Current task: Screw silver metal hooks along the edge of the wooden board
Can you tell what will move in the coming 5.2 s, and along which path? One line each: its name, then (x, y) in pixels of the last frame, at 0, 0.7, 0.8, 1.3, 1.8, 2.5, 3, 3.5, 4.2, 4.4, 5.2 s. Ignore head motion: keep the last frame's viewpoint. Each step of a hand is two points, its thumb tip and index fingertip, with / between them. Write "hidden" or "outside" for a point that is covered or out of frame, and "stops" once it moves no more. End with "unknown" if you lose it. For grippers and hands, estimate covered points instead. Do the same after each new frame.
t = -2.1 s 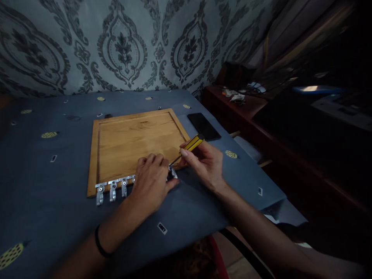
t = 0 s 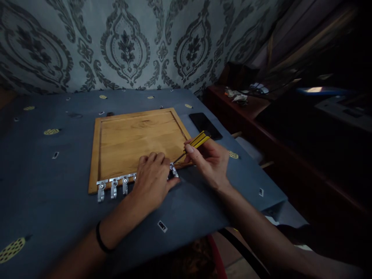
yellow and black screwdriver: (194, 145) (189, 145) (189, 144) (191, 143) (192, 140) (192, 139) (192, 139) (199, 134) (202, 236) (205, 245) (199, 167)
silver metal hook: (76, 115) (76, 115) (76, 115) (76, 115) (76, 115) (76, 115) (70, 117) (60, 120) (178, 243) (178, 244) (180, 168)
left hand: (176, 178)/(168, 169) (179, 178)/(169, 166) (179, 177)/(168, 165) outside/(31, 154) (10, 149)/(19, 155) (73, 118)/(68, 111) (70, 123)/(65, 116) (59, 126)/(65, 127) (165, 231)/(165, 231) (172, 233)/(170, 232) (184, 175)/(179, 166)
right hand: (184, 145)/(184, 148) (178, 147)/(183, 154) (179, 147)/(183, 154) (181, 146)/(185, 154) (184, 143)/(182, 147) (185, 143)/(183, 145) (184, 143)/(183, 147) (187, 135)/(191, 146) (191, 253)/(182, 244) (189, 253)/(193, 257) (190, 173)/(189, 177)

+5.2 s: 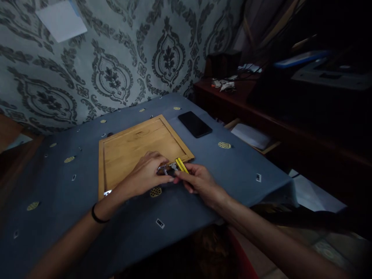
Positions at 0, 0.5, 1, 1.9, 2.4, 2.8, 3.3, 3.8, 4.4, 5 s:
yellow and black screwdriver: (181, 166) (177, 164) (199, 151) (199, 143) (197, 143) (194, 143) (192, 146) (192, 147) (193, 146) (192, 149)
silver metal hook: (166, 170) (169, 167) (172, 167) (174, 166) stops
right hand: (170, 172)/(175, 176) (167, 167)/(173, 177) (189, 143)/(189, 159) (195, 144)/(187, 147) (193, 146)/(185, 146) (193, 146)/(183, 146) (187, 147)/(182, 150) (187, 148)/(182, 150) (187, 147)/(181, 150) (186, 150)/(181, 151)

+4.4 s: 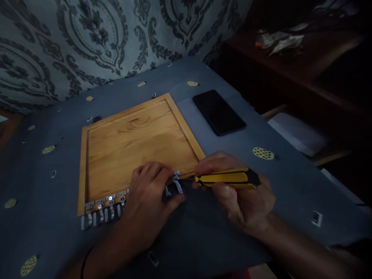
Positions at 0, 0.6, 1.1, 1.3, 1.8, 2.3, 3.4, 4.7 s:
yellow and black screwdriver: (223, 179) (220, 186) (218, 189) (217, 189) (218, 188) (218, 189) (207, 194) (206, 181)
silver metal hook: (177, 181) (177, 182) (177, 181) (176, 182) (177, 182) (178, 182) (172, 195) (172, 195)
left hand: (178, 193)/(177, 178) (180, 191)/(177, 178) (181, 193)/(175, 179) (180, 192)/(176, 178) (180, 191)/(177, 178) (179, 191)/(175, 179) (50, 155)/(48, 152) (54, 148)/(55, 152)
right hand: (210, 182)/(195, 177) (207, 188)/(194, 179) (203, 190)/(192, 183) (205, 187)/(192, 181) (203, 188)/(194, 183) (201, 189)/(192, 184) (193, 189)/(178, 203) (195, 181)/(193, 182)

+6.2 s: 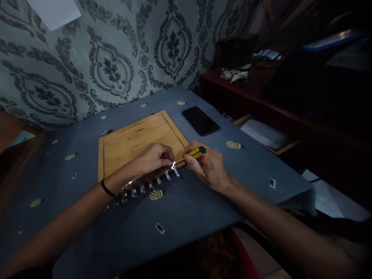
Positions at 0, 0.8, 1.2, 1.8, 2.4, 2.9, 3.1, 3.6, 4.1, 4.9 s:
left hand: (172, 164)/(173, 164) (173, 163)/(174, 165) (172, 165)/(172, 166) (173, 164)/(173, 166) (172, 165)/(173, 166) (172, 164)/(172, 165) (172, 165)/(172, 165) (172, 163)/(173, 164) (180, 182)/(171, 169) (180, 178)/(173, 170)

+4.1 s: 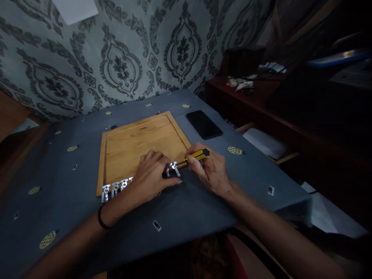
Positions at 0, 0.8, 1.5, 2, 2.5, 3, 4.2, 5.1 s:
yellow and black screwdriver: (196, 156) (195, 156) (185, 144) (188, 145) (186, 145) (174, 142) (185, 139) (181, 143)
right hand: (187, 154)/(191, 167) (186, 154)/(186, 163) (176, 140)/(179, 151) (180, 141)/(182, 151) (177, 142)/(183, 153) (161, 142)/(167, 147) (176, 141)/(180, 139) (172, 147)/(174, 143)

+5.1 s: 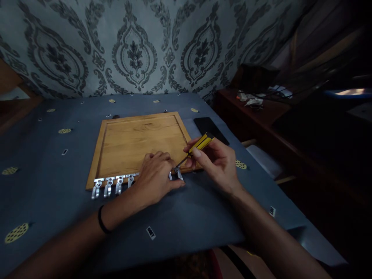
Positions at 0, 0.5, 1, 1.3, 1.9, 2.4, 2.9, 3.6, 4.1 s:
yellow and black screwdriver: (198, 146) (196, 149) (195, 149) (196, 150) (196, 150) (200, 147) (196, 148) (195, 151) (194, 154)
right hand: (189, 150)/(187, 145) (183, 153)/(191, 150) (184, 154)/(188, 152) (184, 154)/(186, 151) (184, 154)/(185, 149) (189, 149)/(190, 148) (186, 153)/(183, 146) (182, 158)/(194, 154) (181, 160)/(188, 154)

